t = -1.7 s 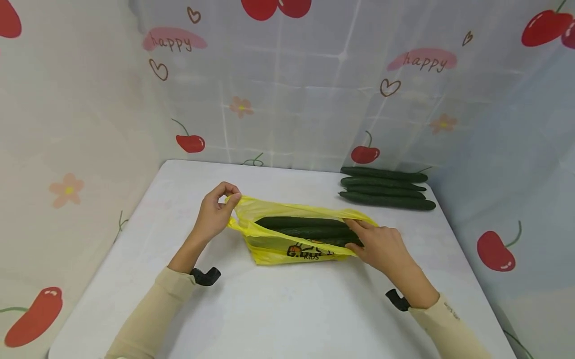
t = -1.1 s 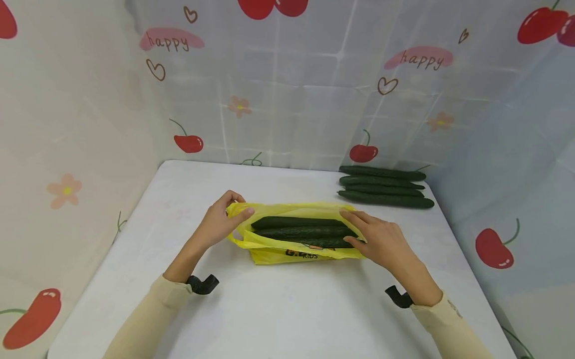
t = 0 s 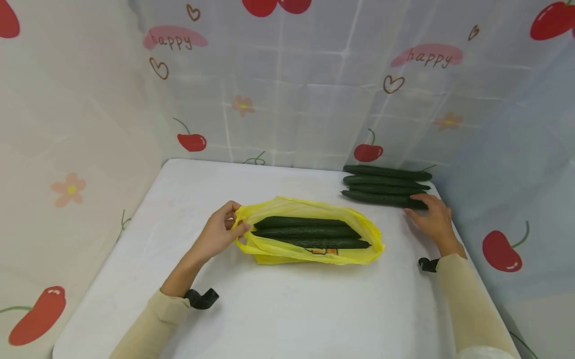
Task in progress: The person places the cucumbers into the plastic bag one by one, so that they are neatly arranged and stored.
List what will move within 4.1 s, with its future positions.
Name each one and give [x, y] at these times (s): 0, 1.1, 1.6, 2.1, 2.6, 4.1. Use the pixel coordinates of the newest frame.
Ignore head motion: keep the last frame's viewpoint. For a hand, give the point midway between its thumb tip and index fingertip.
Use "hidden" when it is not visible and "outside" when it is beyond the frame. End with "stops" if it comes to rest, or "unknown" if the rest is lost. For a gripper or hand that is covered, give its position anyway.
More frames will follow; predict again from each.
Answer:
dark green cucumber: [388, 200] [387, 205] [388, 203] [385, 202] [378, 211] [300, 233]
right hand: [411, 204] [410, 208] [412, 210] [410, 213] [404, 221] [324, 233]

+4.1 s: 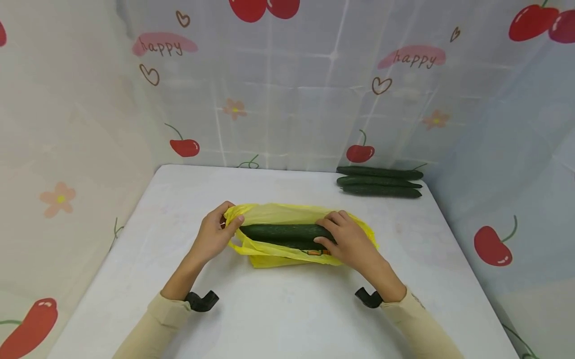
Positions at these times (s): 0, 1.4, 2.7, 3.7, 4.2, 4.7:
right hand: [318, 233] [318, 223] [331, 219] [389, 191] [391, 195] [392, 196]

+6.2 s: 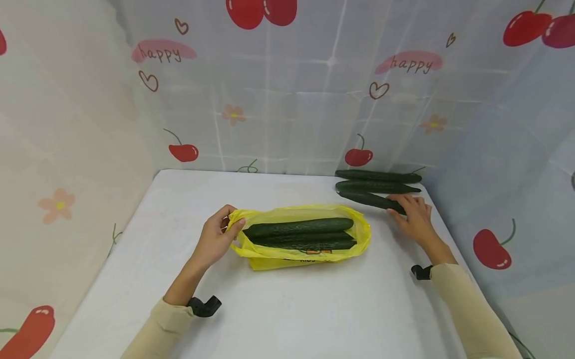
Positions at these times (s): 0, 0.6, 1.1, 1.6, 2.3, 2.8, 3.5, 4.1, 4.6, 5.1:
dark green cucumber: [376, 201] [366, 202] [346, 212] [321, 227] [294, 234] stops
right hand: [391, 204] [382, 207] [363, 217] [341, 228] [312, 234] [304, 238] [308, 234] [308, 231] [308, 235] [316, 227]

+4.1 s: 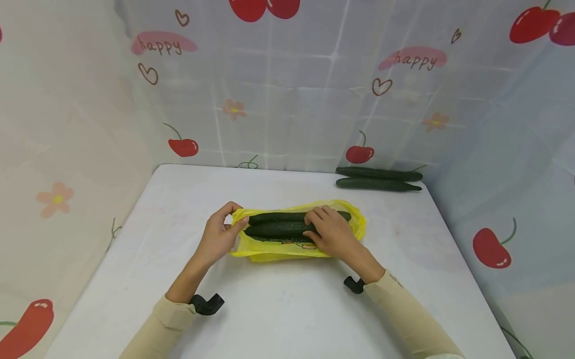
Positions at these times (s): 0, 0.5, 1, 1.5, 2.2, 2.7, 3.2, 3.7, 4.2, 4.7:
dark green cucumber: [378, 183] [378, 183] [378, 183] [378, 183] [378, 183] [379, 187] [381, 194] [381, 197] stops
right hand: [308, 229] [308, 232] [317, 224] [358, 193] [390, 187] [390, 192] [389, 194] [389, 196] [390, 198] [390, 201]

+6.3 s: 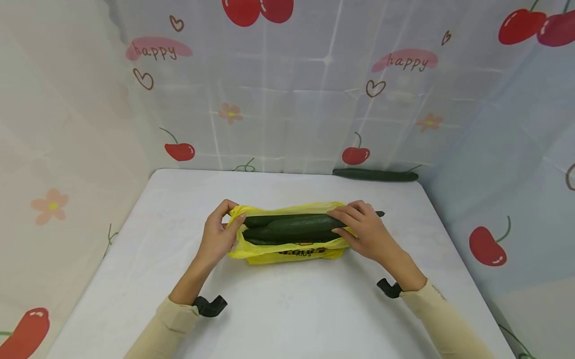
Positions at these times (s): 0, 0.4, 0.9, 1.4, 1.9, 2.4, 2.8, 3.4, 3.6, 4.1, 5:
dark green cucumber: [322, 222] [303, 231] [300, 235] [299, 242] stops
right hand: [334, 224] [310, 229] [302, 234] [305, 245] [306, 247] [305, 246] [313, 234] [347, 196] [353, 191] [370, 187] [373, 180]

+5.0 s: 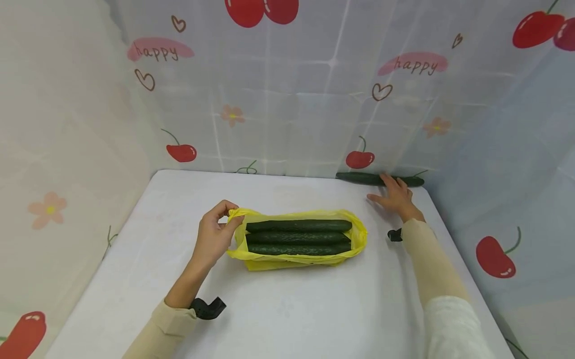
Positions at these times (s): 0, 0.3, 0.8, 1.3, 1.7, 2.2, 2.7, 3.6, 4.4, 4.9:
dark green cucumber: [380, 179] [380, 180] [384, 186] [386, 192] [386, 192] [387, 195] [385, 199] [367, 210] [322, 233] [301, 230]
right hand: [377, 185] [376, 185] [381, 187] [384, 190] [385, 190] [384, 193] [382, 197] [366, 211] [322, 230] [296, 228]

